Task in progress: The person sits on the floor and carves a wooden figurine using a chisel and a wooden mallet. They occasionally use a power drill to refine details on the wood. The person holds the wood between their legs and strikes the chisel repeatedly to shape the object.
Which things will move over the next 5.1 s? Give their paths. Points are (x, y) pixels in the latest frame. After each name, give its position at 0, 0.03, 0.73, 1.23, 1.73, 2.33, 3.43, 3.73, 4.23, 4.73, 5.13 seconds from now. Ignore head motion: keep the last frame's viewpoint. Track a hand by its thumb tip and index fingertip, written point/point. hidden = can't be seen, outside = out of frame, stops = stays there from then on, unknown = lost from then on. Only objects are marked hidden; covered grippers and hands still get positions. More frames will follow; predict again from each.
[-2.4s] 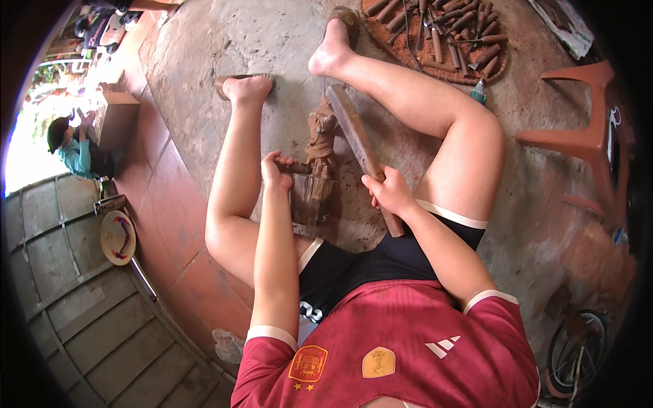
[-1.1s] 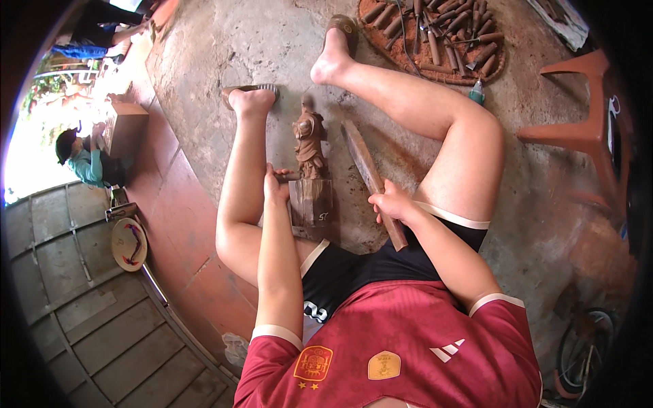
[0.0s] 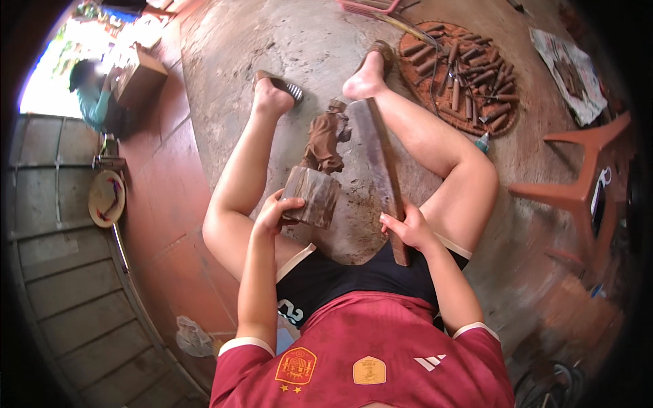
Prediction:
carved wooden figurine on a block base: (320, 165) (321, 167) (316, 163) (303, 155) (305, 153) (306, 156) (338, 175) (333, 173) (326, 167) (332, 164) (332, 164)
long wooden mallet: (384, 175) (389, 175) (371, 180) (362, 163) (344, 168) (343, 169) (388, 154) (384, 165) (384, 167) (377, 169) (369, 179)
wooden-handled chisel: (289, 221) (290, 223) hidden hidden hidden hidden hidden hidden hidden (322, 154) (332, 156)
left hand: (302, 201)/(296, 190) (300, 198)/(297, 190) (306, 188)/(302, 191) (276, 181)/(270, 179) (276, 184)/(270, 182) (279, 187)/(275, 184) (322, 217)/(338, 213) (320, 214)/(335, 211) (323, 174)/(308, 161) (333, 145)/(332, 154) (343, 152)/(339, 159)
right hand: (383, 217)/(383, 197) (387, 217)/(387, 194) (386, 215)/(384, 186) (374, 205)/(378, 172) (370, 206)/(366, 172) (366, 201)/(362, 166) (387, 182)/(396, 151) (384, 189)/(393, 158) (383, 189)/(393, 159) (382, 196)/(389, 162) (381, 217)/(385, 176)

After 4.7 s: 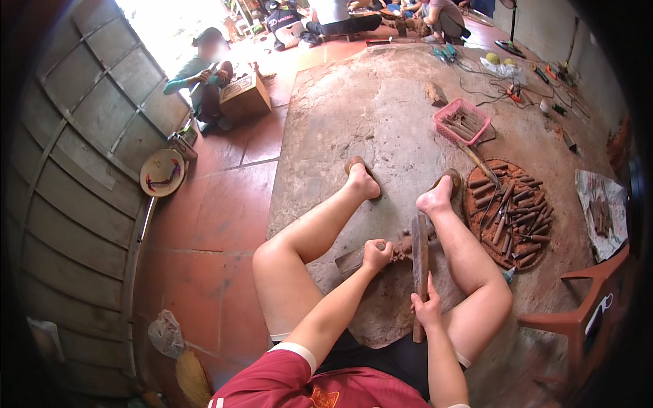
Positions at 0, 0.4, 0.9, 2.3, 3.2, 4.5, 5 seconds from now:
long wooden mallet: (420, 273) (414, 277) (409, 283) (428, 276) (419, 282) (420, 285) (412, 269)
wooden-handled chisel: (381, 246) (388, 250) (388, 256) (364, 223) (377, 252) (374, 241) (366, 237)
left hand: (393, 241)/(388, 249) (397, 251)/(392, 255) (396, 260)/(390, 260) (378, 228)/(373, 231) (388, 252)/(379, 256) (385, 242)/(377, 250) (381, 243)/(377, 248)
right hand: (416, 296)/(432, 271) (411, 310)/(427, 280) (406, 313)/(421, 282) (419, 304)/(423, 283) (419, 293)/(421, 280) (409, 303)/(409, 304) (409, 301)/(424, 267)

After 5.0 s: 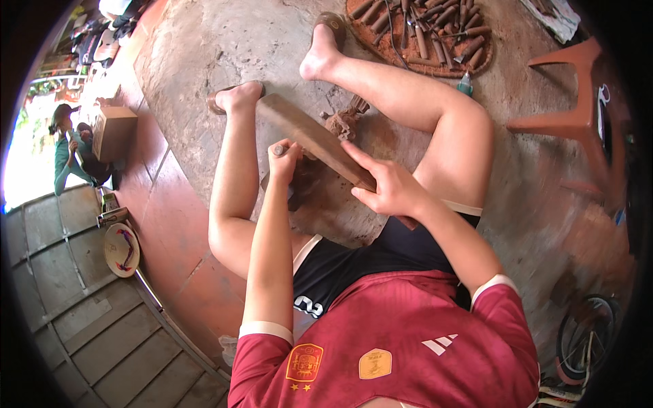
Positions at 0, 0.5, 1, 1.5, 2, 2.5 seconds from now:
long wooden mallet: (337, 156) (328, 145) (377, 168) (355, 163) (351, 160) (351, 160)
wooden-handled chisel: (280, 150) (283, 154) (262, 156) (268, 159) hidden hidden
left hand: (298, 143)/(298, 150) (302, 147)/(302, 151) (276, 143)/(278, 147) (277, 144)/(281, 149) (229, 190)/(250, 158) (215, 232)/(230, 188)
right hand: (360, 191)/(348, 144) (353, 171)/(330, 134) (374, 186)/(384, 155) (352, 180)/(366, 152) (354, 170)/(365, 143) (420, 201)/(436, 160)

